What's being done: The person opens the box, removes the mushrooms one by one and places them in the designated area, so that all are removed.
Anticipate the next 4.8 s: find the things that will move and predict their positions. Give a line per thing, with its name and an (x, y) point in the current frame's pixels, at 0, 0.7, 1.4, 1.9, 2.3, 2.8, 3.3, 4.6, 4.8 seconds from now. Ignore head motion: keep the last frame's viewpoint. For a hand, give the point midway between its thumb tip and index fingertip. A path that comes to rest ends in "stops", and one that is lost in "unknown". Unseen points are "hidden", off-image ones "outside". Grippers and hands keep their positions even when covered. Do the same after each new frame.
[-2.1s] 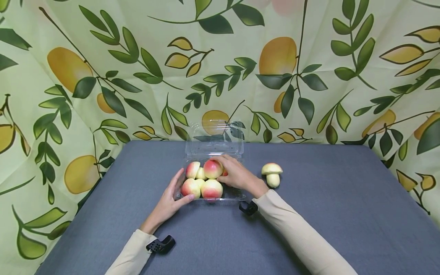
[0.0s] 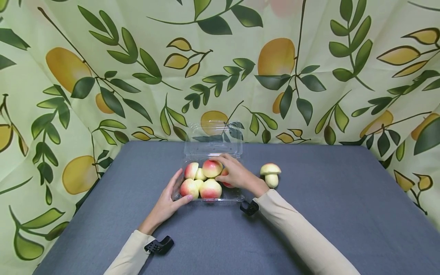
red-capped toy mushroom: (212, 169) (212, 170) (215, 163) (221, 161) (229, 163) (239, 166) (246, 166) (282, 166) (289, 165)
right hand: (213, 170) (213, 171) (215, 163) (223, 161) (230, 162) (239, 166) (247, 167) (284, 166) (290, 164)

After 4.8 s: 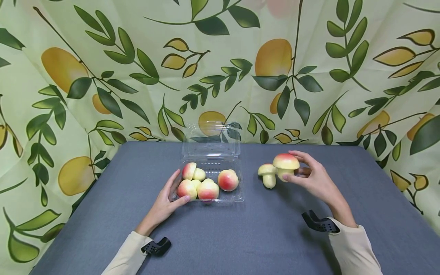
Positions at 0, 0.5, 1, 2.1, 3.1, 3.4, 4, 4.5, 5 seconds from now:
red-capped toy mushroom: (286, 165) (291, 166) (293, 169) (291, 173) stops
right hand: (288, 164) (295, 165) (297, 168) (297, 171) (295, 172) (295, 171) (297, 170) (299, 167) (295, 165)

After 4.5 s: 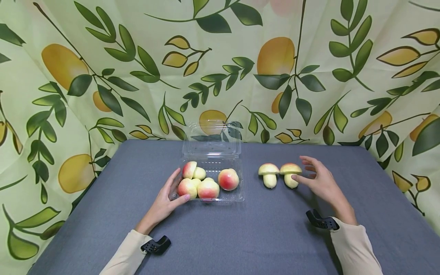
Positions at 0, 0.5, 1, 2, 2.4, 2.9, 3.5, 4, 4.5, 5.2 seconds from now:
right hand: (300, 167) (296, 165) (286, 167) (260, 172) (249, 175) (237, 176) (231, 181) (229, 183) (227, 181) (223, 177)

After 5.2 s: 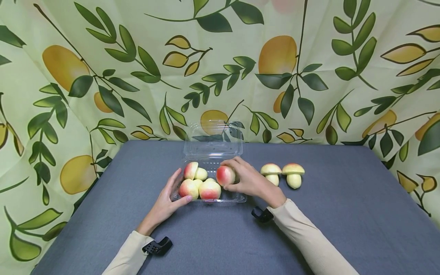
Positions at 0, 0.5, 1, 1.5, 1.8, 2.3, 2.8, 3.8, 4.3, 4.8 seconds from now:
red-capped toy mushroom: (226, 176) (229, 173) (234, 171) (240, 169) (243, 171) (245, 170) (252, 171) (277, 174) (290, 171) (302, 168)
right hand: (224, 178) (226, 174) (230, 172) (237, 170) (241, 172) (245, 171) (252, 173) (278, 176) (290, 171) (302, 167)

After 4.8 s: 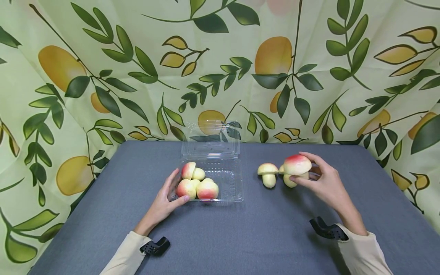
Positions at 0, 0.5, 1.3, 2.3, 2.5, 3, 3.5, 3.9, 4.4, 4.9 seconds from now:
red-capped toy mushroom: (298, 167) (310, 165) (316, 168) (317, 172) (316, 172) (314, 172) stops
right hand: (298, 166) (312, 164) (320, 166) (321, 169) (320, 171) stops

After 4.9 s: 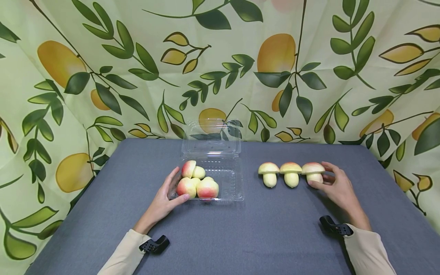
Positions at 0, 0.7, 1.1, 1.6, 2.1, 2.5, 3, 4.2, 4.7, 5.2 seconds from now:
right hand: (320, 173) (324, 168) (324, 166) (315, 165) (297, 169) (287, 172) (273, 176) (230, 182) (219, 186) (214, 189)

